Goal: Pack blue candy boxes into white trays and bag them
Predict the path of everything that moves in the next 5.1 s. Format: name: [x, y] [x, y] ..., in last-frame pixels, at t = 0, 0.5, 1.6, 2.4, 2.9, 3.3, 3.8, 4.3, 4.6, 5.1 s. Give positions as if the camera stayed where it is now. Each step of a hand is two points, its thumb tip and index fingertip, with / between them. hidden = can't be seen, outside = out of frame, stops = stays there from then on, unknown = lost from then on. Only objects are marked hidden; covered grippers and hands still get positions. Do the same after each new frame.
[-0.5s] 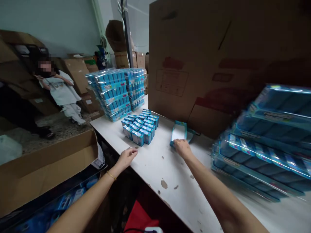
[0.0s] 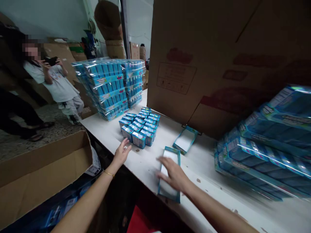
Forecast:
blue cardboard tray with white inside: [170, 175] [173, 182] [173, 182] [173, 182] [173, 182] [178, 183] stops
bunch of four blue candy boxes: [145, 135] [149, 136] [147, 151] [179, 159] [179, 158] [179, 159] [180, 162] stops
left hand: [131, 146]/[128, 139] [145, 143]/[139, 137] [147, 163]/[138, 139] [187, 179]/[169, 144] [186, 181]/[167, 149] [178, 182]/[166, 156] [177, 182]/[167, 158] [174, 186]/[165, 160] [172, 185]/[165, 162] [172, 184]/[164, 161]
right hand: [156, 173]/[155, 160] [150, 137]/[149, 129] [156, 139]/[148, 138] [190, 149]/[184, 146] [184, 144]/[179, 140] [185, 140]/[181, 139] [182, 143]/[178, 141] [169, 142]/[168, 133] [151, 125]/[155, 114] [157, 124]/[151, 115]

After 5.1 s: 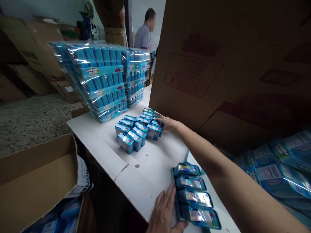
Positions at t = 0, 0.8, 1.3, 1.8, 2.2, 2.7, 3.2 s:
blue cardboard tray with white inside: [190, 207] [192, 215] outside outside outside outside outside
pair of blue candy boxes: [155, 129] [282, 223] outside outside outside outside outside
left hand: [185, 225]/[174, 190] [185, 218]/[178, 188] outside/[178, 225] outside outside outside outside
right hand: [163, 131]/[155, 119] outside/[273, 193] outside outside outside outside outside

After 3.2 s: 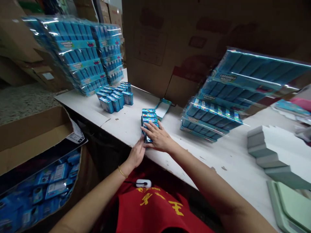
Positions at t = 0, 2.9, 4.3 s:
blue cardboard tray with white inside: [150, 133] [161, 156] [161, 156]
pair of blue candy boxes: [151, 135] [164, 166] [164, 166]
clear plastic bag: hidden [291, 182] [164, 136]
right hand: [143, 148]/[141, 129] [283, 216]/[268, 210] [179, 137]/[177, 131]

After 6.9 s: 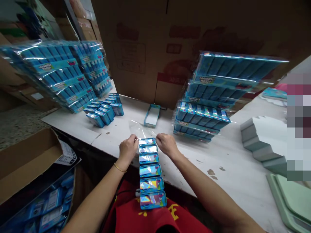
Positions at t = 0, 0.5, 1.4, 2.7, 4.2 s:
blue cardboard tray with white inside: [151, 176] [151, 176] [151, 176] [154, 162] [154, 161]
bunch of four blue candy boxes: [149, 157] [149, 157] [149, 157] [156, 149] [156, 148]
pair of blue candy boxes: [152, 192] [152, 192] [152, 192] [153, 173] [153, 169]
clear plastic bag: [146, 136] [148, 140] [153, 168] [154, 154] [154, 154]
left hand: [138, 139]/[137, 139] [137, 150]/[136, 150] [138, 189]/[135, 193] [143, 159]/[148, 155] [141, 170]/[141, 157]
right hand: [158, 138]/[157, 140] [161, 150]/[160, 153] [169, 193]/[172, 197] [167, 165]/[165, 159] [167, 177]/[169, 164]

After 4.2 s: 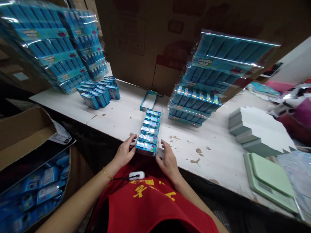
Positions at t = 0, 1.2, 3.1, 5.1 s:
blue cardboard tray with white inside: [149, 137] [149, 129] [134, 145] [202, 95]
bunch of four blue candy boxes: [151, 125] [151, 118] [143, 134] [219, 82]
pair of blue candy boxes: [147, 143] [148, 134] [119, 143] [191, 77]
clear plastic bag: [149, 132] [148, 126] [133, 137] [210, 83]
white die-cut cardboard tray blank: [265, 128] [265, 128] [265, 128] [280, 120]
left hand: [135, 145]/[136, 134] [134, 143]/[132, 146] unknown
right hand: [159, 151]/[162, 141] [148, 151]/[146, 153] [159, 126]/[159, 128] [252, 126]/[263, 131]

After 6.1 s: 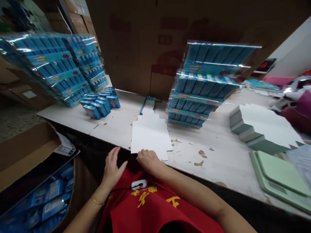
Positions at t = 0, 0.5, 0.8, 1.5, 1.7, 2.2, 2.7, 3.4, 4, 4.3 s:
white die-cut cardboard tray blank: [151, 134] [150, 138] [147, 139] [146, 137] [143, 134] [144, 132] [144, 131] [140, 125] [141, 127] [141, 128]
left hand: [125, 160]/[120, 148] [138, 154]/[141, 152] [131, 152]/[135, 152] [133, 150]/[136, 150] [140, 149]/[138, 151] [144, 147]/[143, 149] [145, 147]/[143, 150] [144, 143]/[143, 146] [143, 146]/[144, 145] [142, 148]/[142, 149]
right hand: [138, 159]/[141, 157] [162, 169]/[157, 151] [161, 163]/[156, 157] [157, 151]/[155, 151] [152, 148]/[153, 151] [148, 146]/[149, 149] [155, 162]/[148, 148] [155, 143]/[154, 131] [152, 149]/[151, 136] [150, 148]/[150, 135]

